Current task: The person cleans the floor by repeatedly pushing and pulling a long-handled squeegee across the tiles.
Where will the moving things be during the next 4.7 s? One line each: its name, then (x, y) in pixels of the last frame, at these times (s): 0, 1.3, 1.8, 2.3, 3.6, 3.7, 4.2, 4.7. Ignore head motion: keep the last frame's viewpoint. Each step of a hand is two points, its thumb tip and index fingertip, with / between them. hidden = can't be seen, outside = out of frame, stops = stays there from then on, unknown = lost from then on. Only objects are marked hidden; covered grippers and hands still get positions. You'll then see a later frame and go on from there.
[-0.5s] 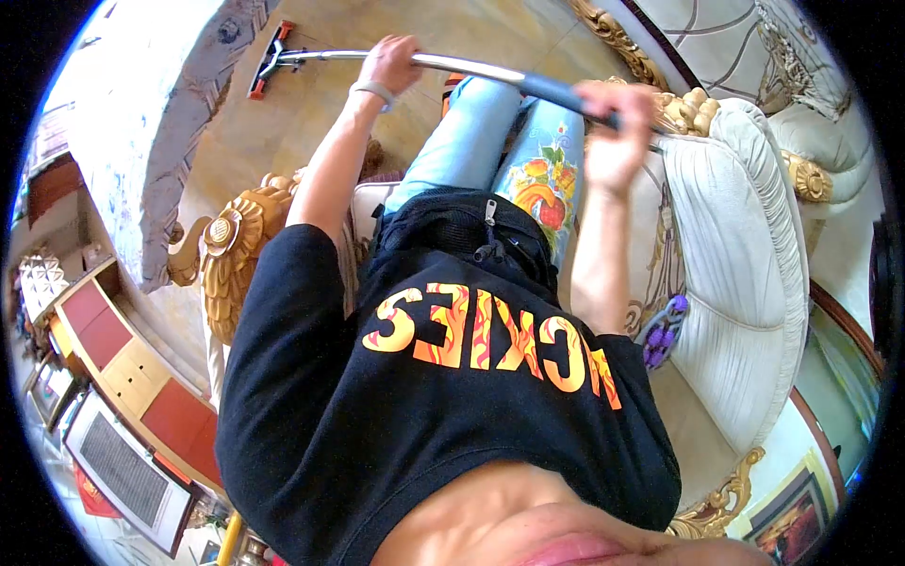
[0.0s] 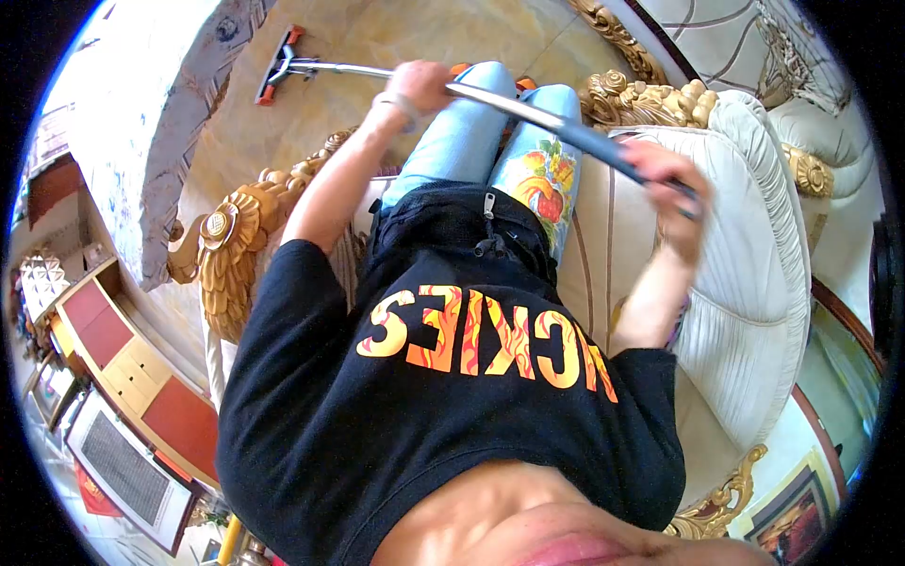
long-handled floor squeegee: (461, 89) (558, 122) (541, 89) (483, 100) (430, 99) (379, 70) (411, 52) (552, 171)
left hand: (453, 97)/(441, 91) (546, 121)/(547, 108) (676, 135)/(675, 114) (486, 94)/(485, 89) (443, 97)/(439, 91) (389, 61)/(383, 57) (408, 54)/(408, 39) (549, 177)/(564, 163)
right hand: (651, 194)/(652, 174) (805, 306)/(801, 305) unknown

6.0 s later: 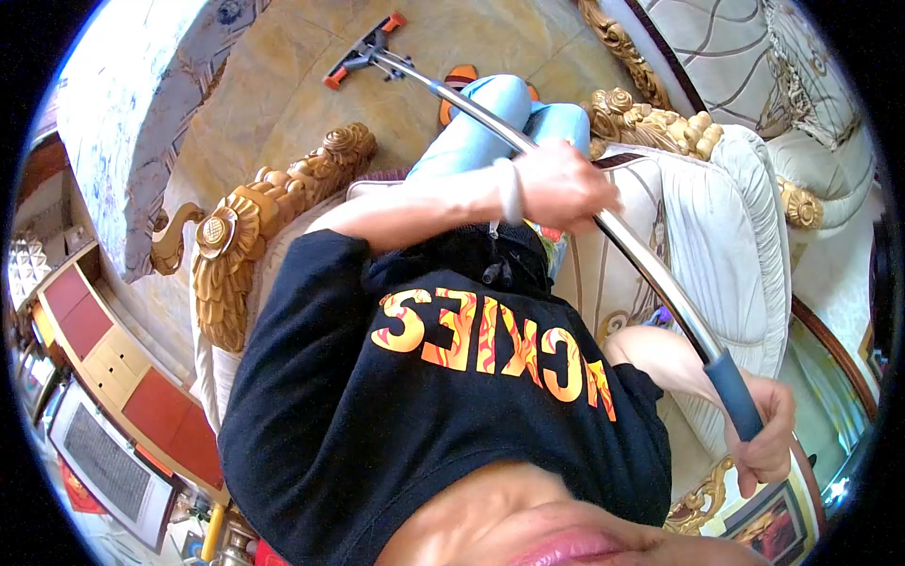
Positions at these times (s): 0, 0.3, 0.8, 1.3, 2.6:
long-handled floor squeegee: (526, 146) (475, 62) (486, 83) (557, 113) outside
left hand: (588, 214)/(602, 202) (457, 55)/(458, 49) (467, 81)/(458, 72) (632, 159)/(617, 144) unknown
right hand: (748, 493)/(752, 467) (667, 197)/(673, 200) (654, 193)/(659, 178) (830, 284)/(815, 297) unknown

